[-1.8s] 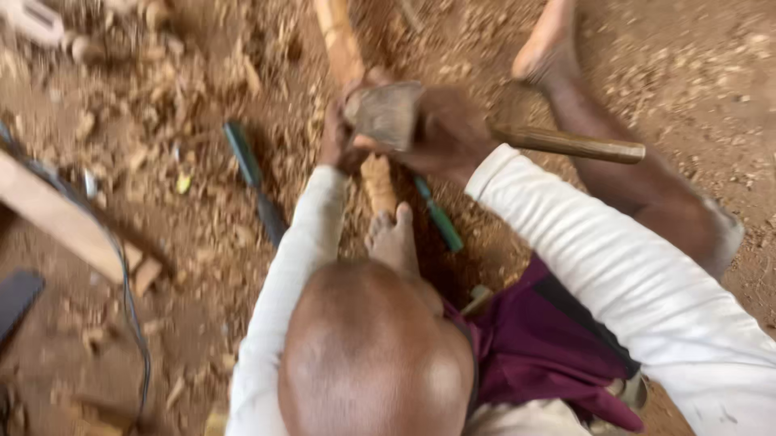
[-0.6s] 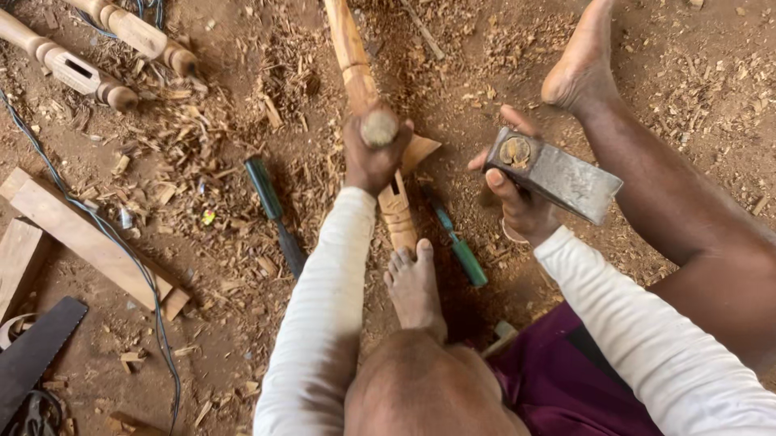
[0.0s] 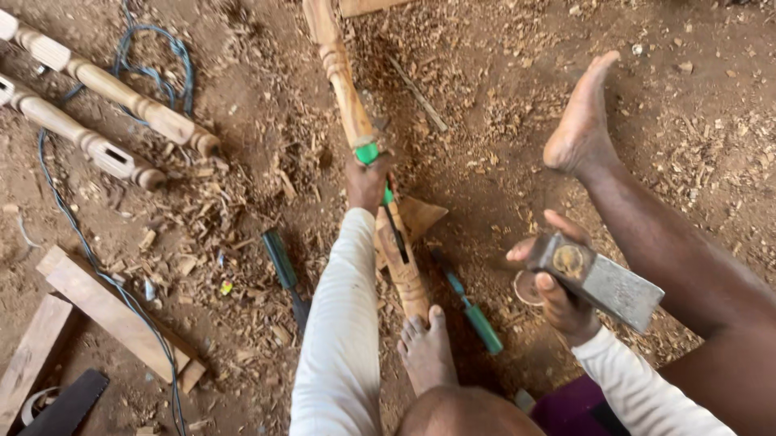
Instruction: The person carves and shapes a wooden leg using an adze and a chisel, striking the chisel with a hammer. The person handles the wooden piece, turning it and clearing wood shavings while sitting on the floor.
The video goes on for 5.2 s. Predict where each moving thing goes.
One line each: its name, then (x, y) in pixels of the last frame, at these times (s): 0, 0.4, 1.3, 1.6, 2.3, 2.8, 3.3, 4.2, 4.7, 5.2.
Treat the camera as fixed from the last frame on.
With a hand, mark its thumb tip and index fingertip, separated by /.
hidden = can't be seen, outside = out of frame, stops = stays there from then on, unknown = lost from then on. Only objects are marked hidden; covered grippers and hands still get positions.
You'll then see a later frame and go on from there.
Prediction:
adze with wooden handle: (584, 271) (575, 277) (588, 279) (586, 278) (587, 296) (590, 295) (473, 276) (467, 267) (460, 246) (465, 223)
bright green-handled chisel: (376, 173) (378, 173) (366, 210) (380, 203) (377, 209) (370, 219) hidden hidden hidden hidden
left hand: (386, 148)/(382, 149) (376, 138)/(383, 151) (401, 193)/(381, 186) (405, 198)/(387, 179) (410, 205)/(401, 191) (402, 213)/(392, 210) (408, 221)/(403, 200) (404, 225)/(393, 193) (350, 205)/(375, 179) outside
right hand: (538, 273)/(548, 211) (540, 285)/(548, 227) (546, 283)/(552, 228) (540, 283)/(551, 225) (532, 292)/(550, 241) (534, 290)/(555, 240) (430, 292)/(445, 219) (459, 288)/(462, 244) (425, 255)/(429, 201) (425, 242)/(442, 228)

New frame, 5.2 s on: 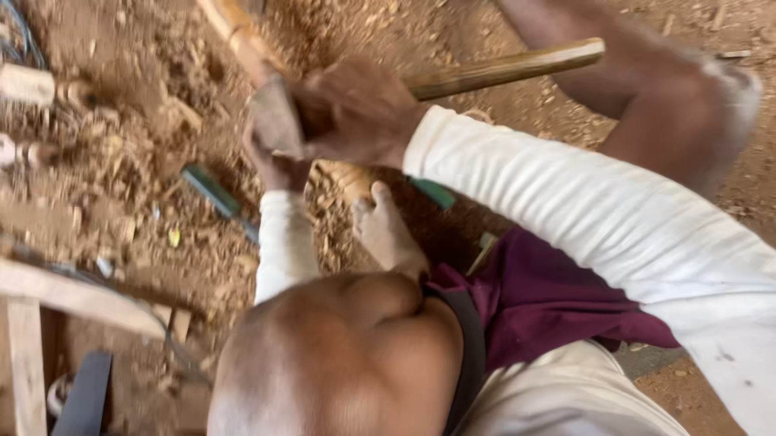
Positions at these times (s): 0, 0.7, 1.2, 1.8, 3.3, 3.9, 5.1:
adze with wooden handle: (333, 107) (326, 160) (320, 118) (397, 115) (469, 105) (490, 74) (494, 53)
bright green-handled chisel: hidden hidden hidden (283, 147) (213, 115) (234, 155) (176, 138)
left hand: (417, 325)/(407, 291) (279, 107)/(278, 109) (273, 102)/(273, 108) (303, 120)/(299, 132) (175, 74)/(219, 88) (264, 124)/(244, 131) (207, 114)/(202, 116)
right hand: (296, 143)/(315, 122) (312, 153)/(325, 133) (296, 146)/(312, 117) (344, 160)/(331, 77) (433, 119)/(428, 54) (478, 107)/(460, 58) (486, 79)/(471, 47)

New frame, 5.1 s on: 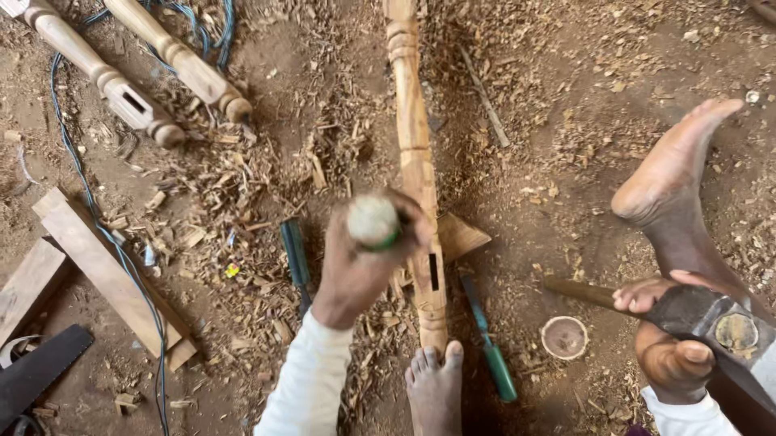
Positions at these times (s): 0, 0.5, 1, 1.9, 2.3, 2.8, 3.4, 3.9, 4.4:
adze with wooden handle: (715, 327) (681, 329) (683, 340) (507, 349) (578, 322) (495, 292) (530, 339) (553, 324) (609, 347)
bright green-handled chisel: (377, 228) (424, 296) (435, 309) (428, 285) (425, 276) hidden hidden (445, 276) (438, 291)
left hand: (422, 226)/(416, 224) (467, 283)/(449, 285) (471, 295)/(451, 286) (413, 255)/(429, 268) (455, 287)/(441, 249) (456, 294)/(446, 264) (406, 252)/(440, 269) (473, 279)/(454, 250) (470, 295)/(460, 280)
right hand: (699, 350)/(680, 292) (643, 352)/(637, 272) (628, 355)/(618, 262) (468, 357)/(465, 296) (463, 340)/(463, 269) (472, 325)/(475, 266) (450, 372)/(456, 265) (466, 342)/(478, 257) (480, 362)/(491, 255)

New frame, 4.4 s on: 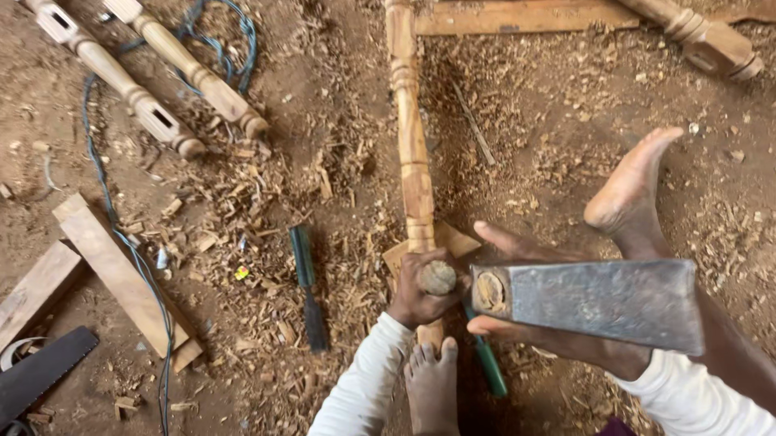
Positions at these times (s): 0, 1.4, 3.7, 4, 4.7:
adze with wooden handle: (582, 300) (629, 306) (605, 272) (608, 269) (682, 273)
bright green-handled chisel: (436, 279) (446, 233) (337, 277) stops
dark green-handled wide chisel: (308, 287) (308, 287) (269, 253) (276, 246) (283, 266)
left hand: (465, 283)/(456, 270) (457, 230)/(451, 207) (300, 239)/(283, 236) (308, 245)/(274, 234) (390, 231)/(370, 236)
right hand: (477, 321)/(488, 229) (578, 321)/(573, 248) (673, 255)/(656, 255) (671, 248)/(654, 245) (711, 290)/(694, 257)

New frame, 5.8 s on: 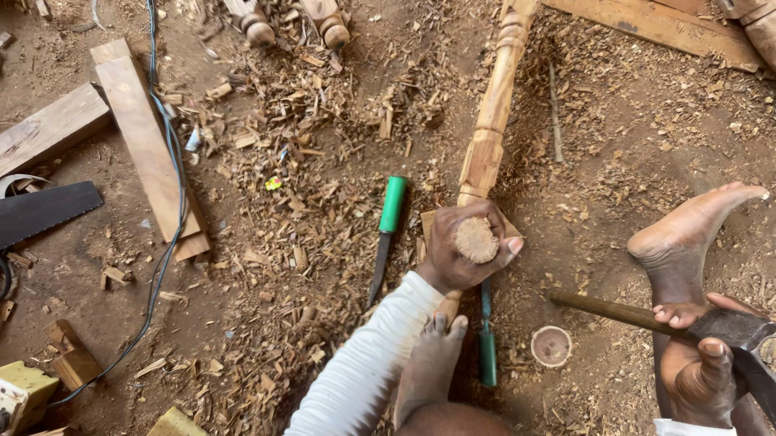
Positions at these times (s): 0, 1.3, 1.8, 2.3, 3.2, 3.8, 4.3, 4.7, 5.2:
adze with wooden handle: (715, 335) (558, 267) (564, 254) (637, 285) (579, 279) (617, 288) (677, 320) (576, 261) (620, 325)
dark green-handled wide chisel: (475, 241) hidden hidden (468, 236) hidden hidden (474, 253) (483, 252) (492, 250)
left hand: (520, 239)/(501, 240) (487, 246)/(487, 246) (479, 248)/(468, 205) (502, 245)/(488, 210) (511, 243)/(503, 234) (520, 252)/(518, 214) (510, 255)/(493, 236) (498, 243)/(501, 218) (506, 271)/(509, 242)
right hand: (703, 341)/(707, 312) (480, 281)/(496, 197) (491, 264)/(495, 217) (647, 244)/(552, 223) (478, 263)/(483, 185) (522, 279)/(532, 200) (532, 278)/(549, 204) (520, 270)/(537, 202) (513, 313)/(521, 247)

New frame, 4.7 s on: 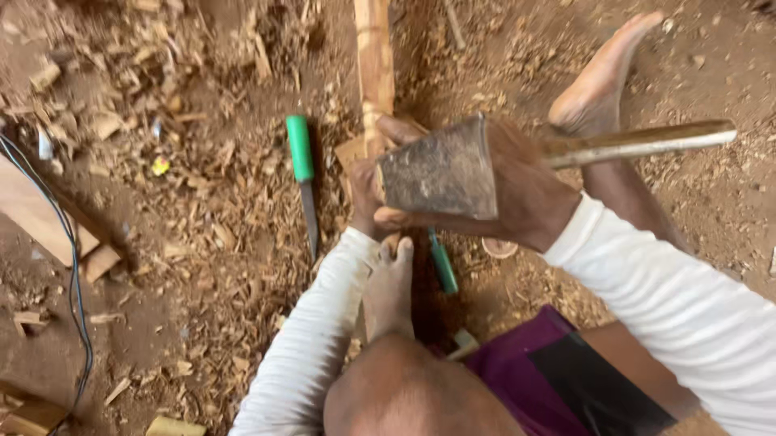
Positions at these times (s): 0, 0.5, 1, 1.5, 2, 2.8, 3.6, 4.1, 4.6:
adze with wooden handle: (467, 167) (520, 220) (600, 185) (647, 202) (634, 200) (501, 196) (597, 165) (542, 168) (510, 175)
dark green-handled wide chisel: (397, 183) (411, 178) (425, 175) (369, 179) (380, 164) hidden (414, 156) (439, 147) (414, 164)
left hand: (415, 169)/(412, 141) (430, 195)/(425, 164) (456, 197)/(447, 170) (419, 159)/(370, 135) (425, 151)/(388, 118) (400, 120)/(406, 103) (440, 153)/(430, 140) (442, 173)/(449, 155) (444, 190)/(439, 137)
right hand: (417, 194)/(410, 114) (420, 241)/(406, 170) (533, 200)/(546, 118) (625, 207)/(618, 157) (610, 207)/(605, 158) (396, 191)/(390, 117) (468, 184)/(492, 104) (450, 208)/(455, 131) (427, 202)/(429, 129)

